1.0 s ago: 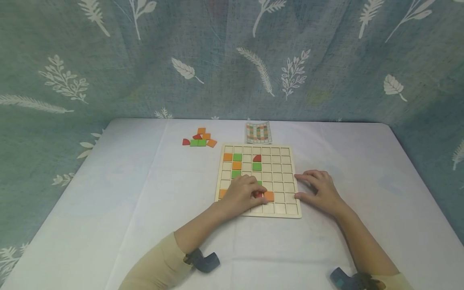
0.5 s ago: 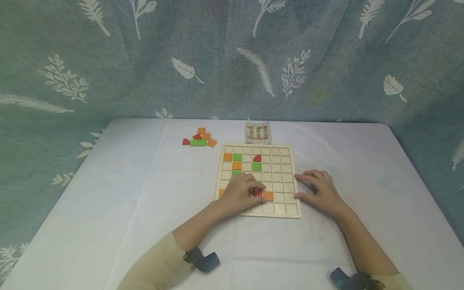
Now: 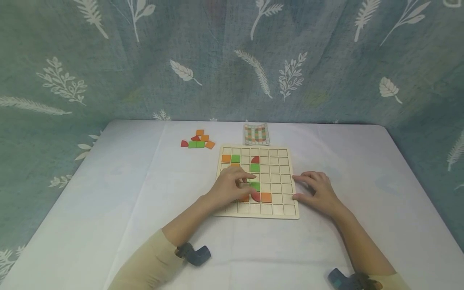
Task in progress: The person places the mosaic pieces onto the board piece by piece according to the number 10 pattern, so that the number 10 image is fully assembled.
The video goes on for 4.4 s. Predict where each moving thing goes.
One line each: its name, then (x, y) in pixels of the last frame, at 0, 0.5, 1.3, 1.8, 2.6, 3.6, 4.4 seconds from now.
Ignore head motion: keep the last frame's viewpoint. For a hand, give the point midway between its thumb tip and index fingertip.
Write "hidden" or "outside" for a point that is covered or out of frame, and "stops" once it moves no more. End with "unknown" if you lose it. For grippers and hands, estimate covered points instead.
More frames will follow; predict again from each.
green square tile: (200, 144) (200, 144) (200, 144) (200, 145) (202, 147) (228, 151) (256, 163)
left hand: (247, 185) (231, 170) (198, 149) (191, 144) (191, 146) (219, 151) (247, 163)

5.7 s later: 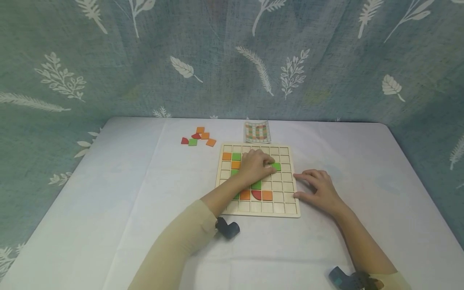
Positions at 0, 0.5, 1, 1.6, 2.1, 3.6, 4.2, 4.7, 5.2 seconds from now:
green square tile: (193, 143) (193, 143) (193, 143) (193, 143) (193, 143) (198, 149) (212, 156) (229, 164) (250, 174)
left hand: (267, 166) (257, 160) (237, 159) (212, 153) (190, 147) (188, 150) (203, 157) (220, 165) (240, 175)

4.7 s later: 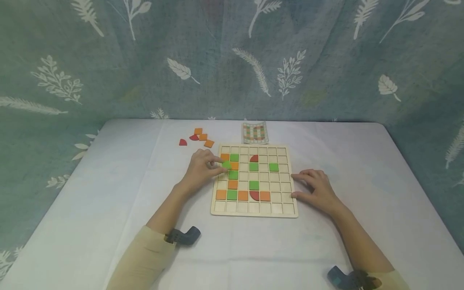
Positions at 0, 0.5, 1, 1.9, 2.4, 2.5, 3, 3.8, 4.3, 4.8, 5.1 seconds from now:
green square tile: (227, 165) (247, 175) (268, 181) (276, 187) stops
left hand: (218, 166) (238, 176) (258, 184) (267, 187) (266, 186) (266, 186) (259, 180) (221, 156) (203, 143) stops

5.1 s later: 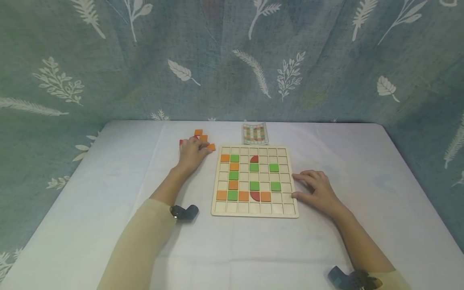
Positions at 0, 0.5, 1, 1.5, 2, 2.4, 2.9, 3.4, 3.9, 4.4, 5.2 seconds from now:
orange square tile: (211, 147) (220, 151) (236, 158) (253, 170) (255, 176) stops
left hand: (202, 147) (212, 152) (228, 159) (244, 170) (247, 175) (244, 175) (248, 176) (237, 168) (209, 155) (180, 144) (176, 146)

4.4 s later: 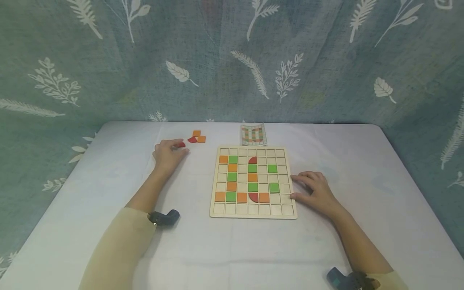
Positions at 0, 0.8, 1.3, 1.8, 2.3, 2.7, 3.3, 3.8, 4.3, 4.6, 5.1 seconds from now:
red quarter-circle tile: (181, 145) (184, 148) (194, 153) (218, 157) (242, 161) (258, 160) (271, 160) stops
left hand: (178, 145) (174, 147) (185, 153) (209, 157) (235, 160) (251, 160) (262, 159) (260, 157) (241, 150) (222, 143) (191, 141)

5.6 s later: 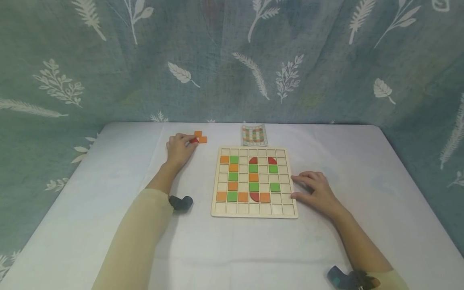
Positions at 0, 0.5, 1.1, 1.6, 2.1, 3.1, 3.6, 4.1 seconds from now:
red quarter-circle tile: (194, 140) (194, 147) (199, 156) (214, 162) (236, 169) (277, 195) stops
left hand: (187, 140) (185, 146) (191, 158) (205, 164) (228, 171) (267, 198) (267, 199) (263, 192)

